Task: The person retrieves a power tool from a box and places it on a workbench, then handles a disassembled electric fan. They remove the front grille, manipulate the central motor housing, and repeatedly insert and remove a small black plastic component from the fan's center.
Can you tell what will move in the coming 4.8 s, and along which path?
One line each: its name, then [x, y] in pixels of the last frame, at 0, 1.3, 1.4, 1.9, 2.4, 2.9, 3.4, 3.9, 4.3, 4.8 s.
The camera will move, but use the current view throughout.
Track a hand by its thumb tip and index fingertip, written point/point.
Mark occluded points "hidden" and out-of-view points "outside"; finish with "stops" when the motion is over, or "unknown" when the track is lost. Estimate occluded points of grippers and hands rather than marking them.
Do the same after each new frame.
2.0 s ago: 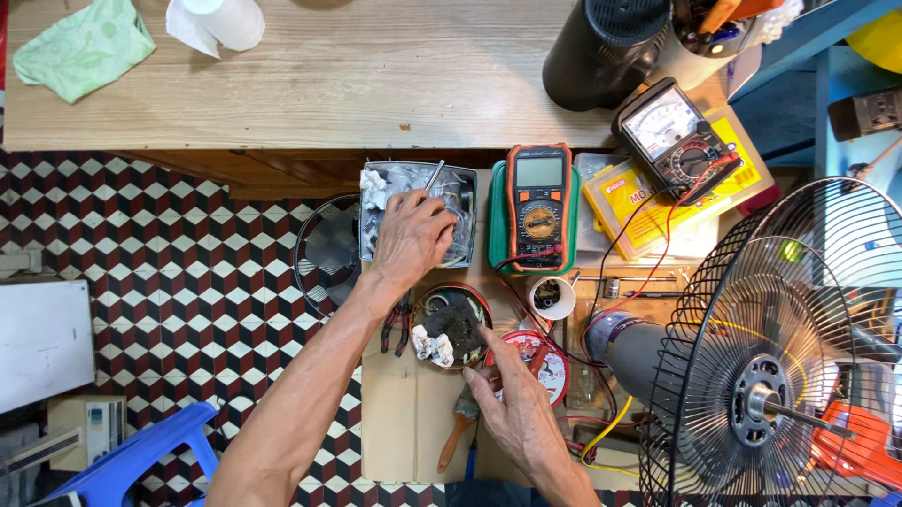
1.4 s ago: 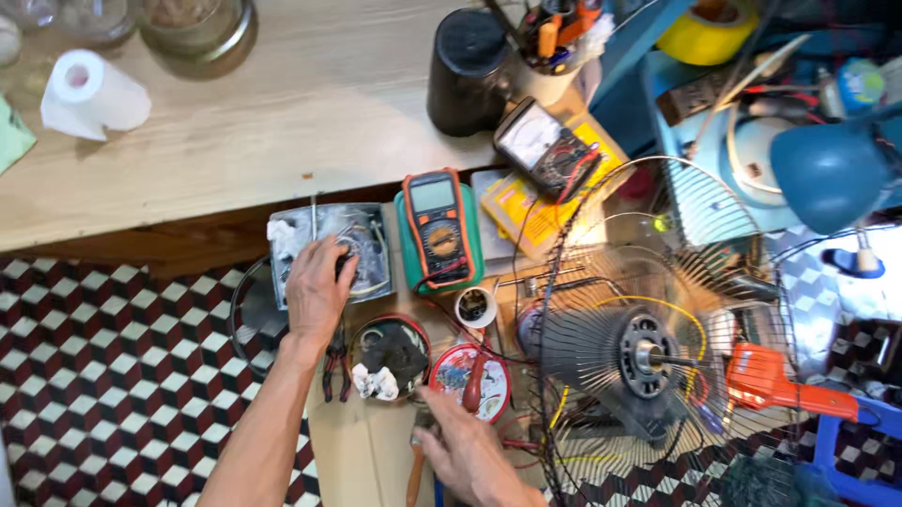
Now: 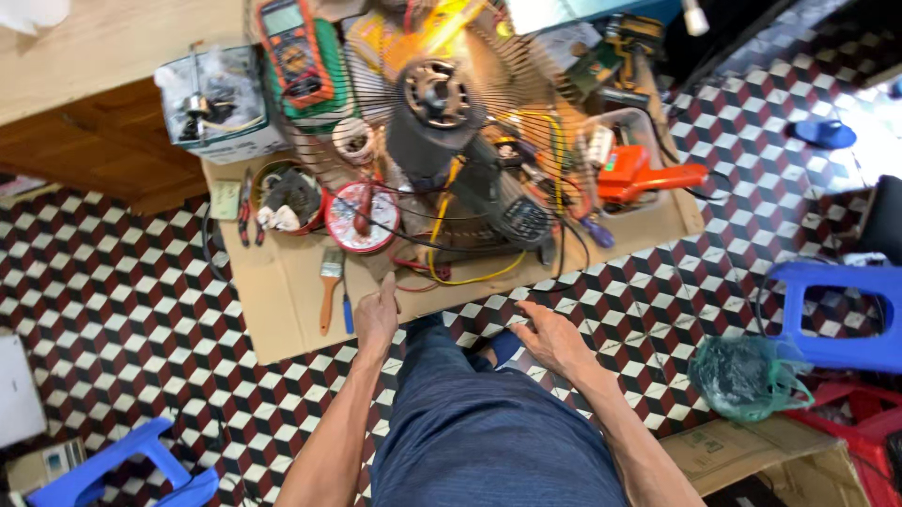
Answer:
left hand: [391, 275]/[395, 311] [554, 199]/[567, 207] [551, 194]/[566, 203] [638, 152]/[633, 146] [677, 52]/[658, 39] [628, 73]/[610, 72] [649, 16]/[629, 17] outside outside [708, 18]/[669, 14]
right hand: [515, 325]/[519, 302] [627, 233]/[615, 216] [637, 228]/[624, 208] [778, 117]/[740, 119] outside outside outside outside outside outside

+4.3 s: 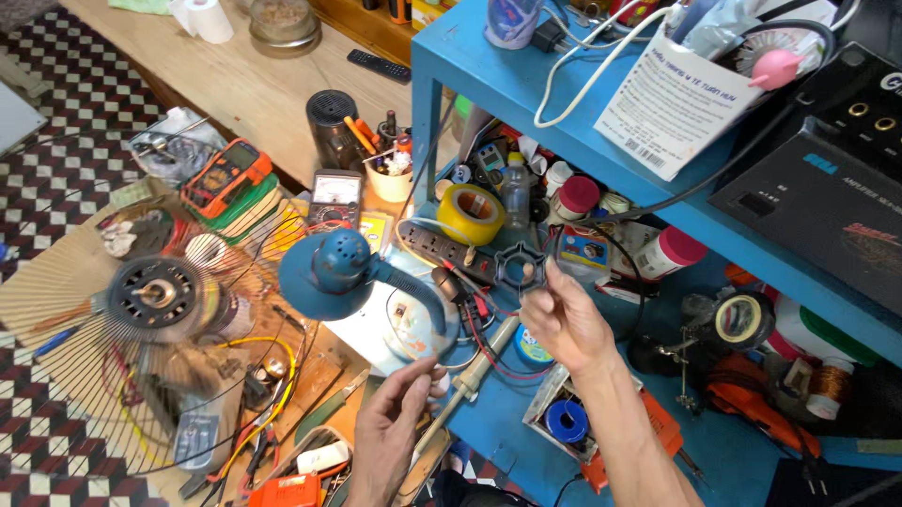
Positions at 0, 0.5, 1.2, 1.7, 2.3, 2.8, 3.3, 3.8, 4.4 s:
black plastic grille lock nut: [519, 269] [282, 474] [138, 483] [150, 298] [175, 297] [166, 295] [177, 293] [160, 293] [173, 295]
left hand: [422, 383]/[434, 362] [235, 490]/[273, 447] outside/[125, 482] [123, 342]/[68, 299] [154, 344]/[103, 278] [159, 342]/[102, 278] [156, 341]/[105, 277] [165, 340]/[108, 277] [160, 331]/[108, 284]
right hand: [557, 264]/[532, 276] outside/[252, 492] outside/[28, 501] [121, 332]/[121, 281] [138, 321]/[157, 278] [144, 326]/[134, 277] [140, 314]/[163, 282] [134, 323]/[124, 273] [153, 308]/[167, 274]

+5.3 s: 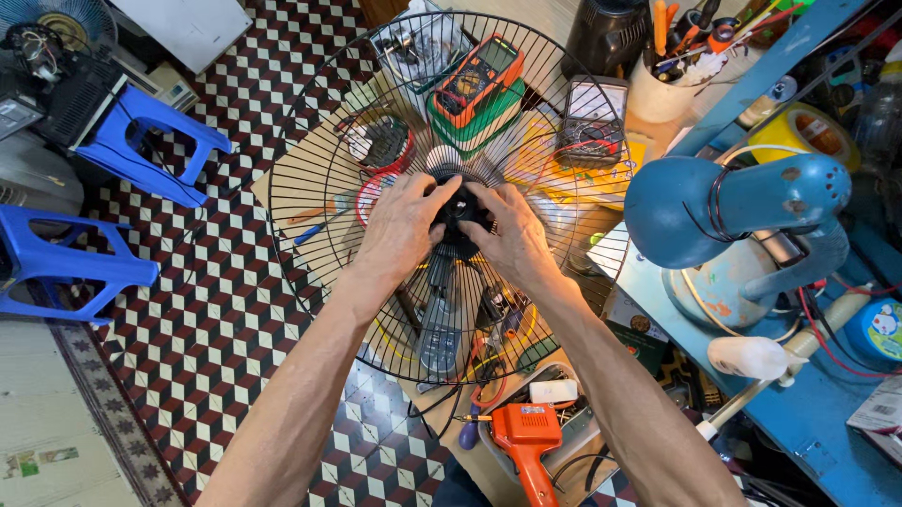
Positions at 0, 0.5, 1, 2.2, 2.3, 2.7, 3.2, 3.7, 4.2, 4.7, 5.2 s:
electric fan with black wire grille: [458, 213] [453, 203] [453, 201] [450, 206] [450, 206] [450, 206] [448, 204] [442, 198] [444, 201] stops
left hand: [441, 233]/[457, 177] [444, 232]/[440, 190] [433, 226]/[440, 163] [280, 294]/[308, 266] [267, 310]/[297, 281] [236, 341]/[266, 315] [395, 240]/[394, 199] [398, 230]/[431, 170] [419, 235]/[448, 191] [417, 232]/[449, 190] [433, 178]/[459, 197]
right hand: [463, 228]/[472, 184] [459, 230]/[477, 193] [457, 239]/[473, 164] [454, 242]/[490, 198] [448, 243]/[474, 177] [454, 239]/[493, 189] [425, 225]/[466, 182] [425, 205]/[472, 198] [428, 213]/[474, 194] [427, 213]/[478, 192] [425, 184]/[460, 221]

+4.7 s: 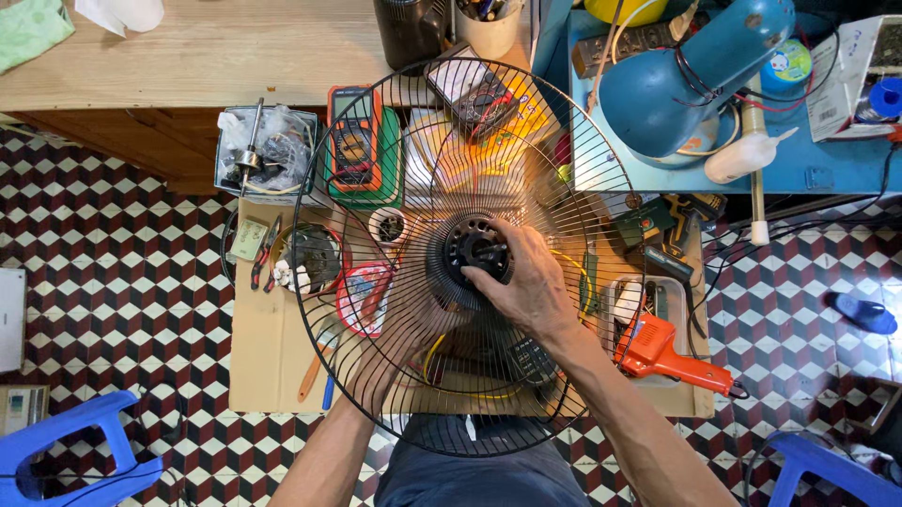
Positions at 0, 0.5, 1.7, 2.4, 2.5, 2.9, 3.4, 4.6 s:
left hand: [480, 297]/[461, 241] [433, 244]/[465, 238] [435, 243]/[469, 236] [449, 260]/[462, 234] [437, 245]/[463, 233] [436, 241]/[466, 234] stops
right hand: [469, 275]/[495, 221] [449, 256]/[503, 256] [482, 285]/[485, 230] [467, 277]/[496, 240] [462, 275]/[497, 245] [482, 284]/[486, 220] [460, 271]/[505, 246] [466, 274]/[507, 255]

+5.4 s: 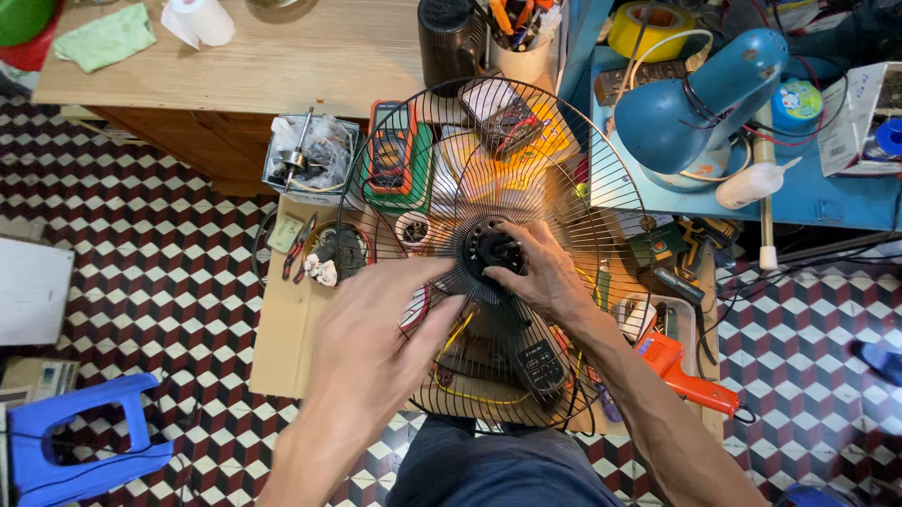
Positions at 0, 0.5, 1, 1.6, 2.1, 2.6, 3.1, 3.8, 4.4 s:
left hand: [440, 321]/[426, 280] [482, 268]/[478, 235] [474, 238]/[480, 226] [479, 255]/[478, 232] [484, 243]/[499, 225] [495, 279]/[484, 238] [495, 266]/[487, 232] [478, 262]/[511, 226] [507, 275]/[495, 236]
right hand: [490, 275]/[501, 226] [499, 276]/[507, 226] [498, 278]/[512, 229] [495, 277]/[519, 240] [507, 274]/[515, 220] [510, 275]/[517, 238] [516, 273]/[519, 238] [519, 268]/[520, 237] [525, 282]/[532, 250]

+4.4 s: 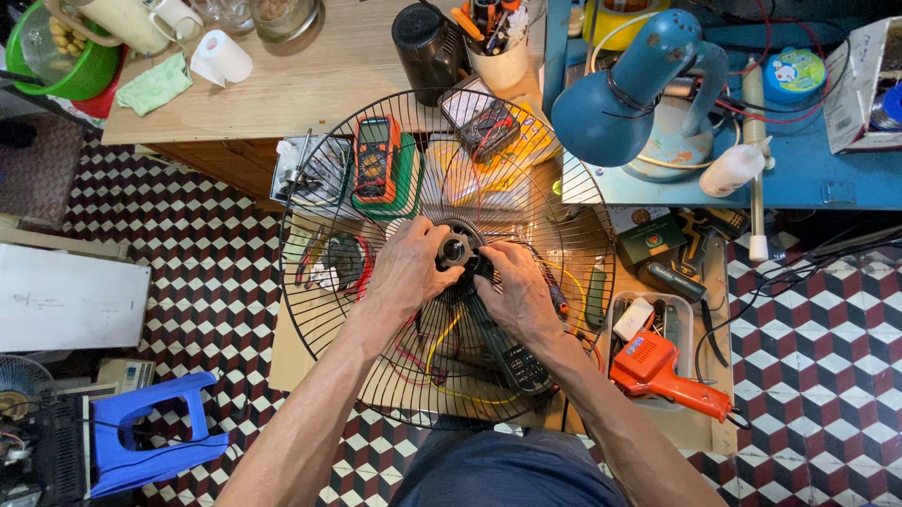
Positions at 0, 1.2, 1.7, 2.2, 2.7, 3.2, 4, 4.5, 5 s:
left hand: [459, 273]/[445, 237] [466, 271]/[438, 230] [466, 272]/[449, 229] [460, 272]/[463, 225] [461, 272]/[448, 228] [457, 277]/[460, 227] [445, 295]/[422, 218] [399, 257]/[350, 193] [306, 290]/[268, 265]
right hand: [478, 280]/[485, 248] [482, 275]/[493, 246] [487, 266]/[497, 242] [488, 264]/[498, 238] [486, 260]/[493, 237] [483, 262]/[490, 239] [444, 275]/[453, 224] [461, 255]/[469, 204] [455, 276]/[469, 240]

